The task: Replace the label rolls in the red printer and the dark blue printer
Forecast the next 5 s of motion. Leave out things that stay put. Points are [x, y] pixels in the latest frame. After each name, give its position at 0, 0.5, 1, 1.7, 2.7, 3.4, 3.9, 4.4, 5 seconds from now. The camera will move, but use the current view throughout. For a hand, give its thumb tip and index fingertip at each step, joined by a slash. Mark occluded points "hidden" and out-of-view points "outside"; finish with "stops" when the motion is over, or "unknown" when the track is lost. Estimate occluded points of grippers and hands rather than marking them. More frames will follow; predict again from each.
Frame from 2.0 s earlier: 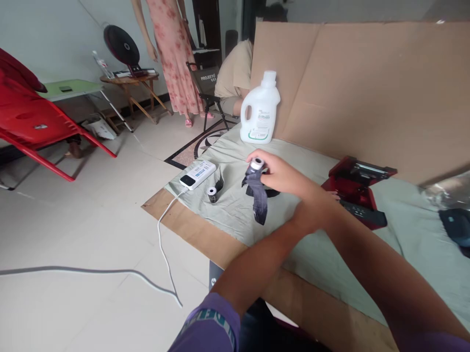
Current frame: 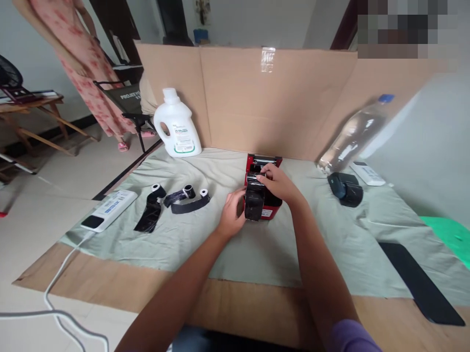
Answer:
red printer with black lid: [264, 191] [263, 189] [263, 188] [264, 189] [264, 194] [262, 195] [263, 194] [262, 194] [230, 167]
left hand: [248, 206]/[248, 191] [254, 209]/[260, 202] [254, 208]/[263, 202] [255, 208]/[264, 203] [261, 211]/[271, 206] [247, 190]/[247, 176] [247, 186]/[248, 177] [247, 189]/[248, 177] [217, 165]/[221, 159]
right hand: [258, 176]/[262, 175] [260, 183]/[259, 183] [266, 189]/[258, 186] [262, 188]/[255, 185] [278, 184]/[278, 170] [277, 191]/[273, 176] [281, 186]/[274, 178] [279, 189]/[276, 181] [232, 183]/[244, 157]

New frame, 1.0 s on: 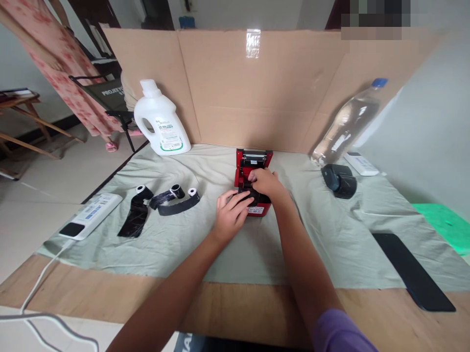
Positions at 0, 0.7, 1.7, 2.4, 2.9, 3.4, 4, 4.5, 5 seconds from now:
red printer with black lid: [253, 185] [254, 186] [254, 191] [253, 191] [254, 190] [253, 191] [217, 164] [171, 158] [172, 157]
left hand: [244, 206]/[253, 199] [245, 206]/[255, 200] [252, 209]/[261, 203] [237, 187]/[238, 173] [237, 183]/[238, 173] [237, 186]/[238, 174] [203, 163]/[208, 156] [161, 155]/[164, 156] unknown
right hand: [257, 185]/[249, 182] [254, 185]/[247, 181] [269, 180]/[269, 164] [268, 186]/[265, 171] [272, 182]/[266, 173] [271, 185]/[267, 176] [220, 181]/[232, 153] [170, 165]/[182, 146] [190, 168]/[198, 154]

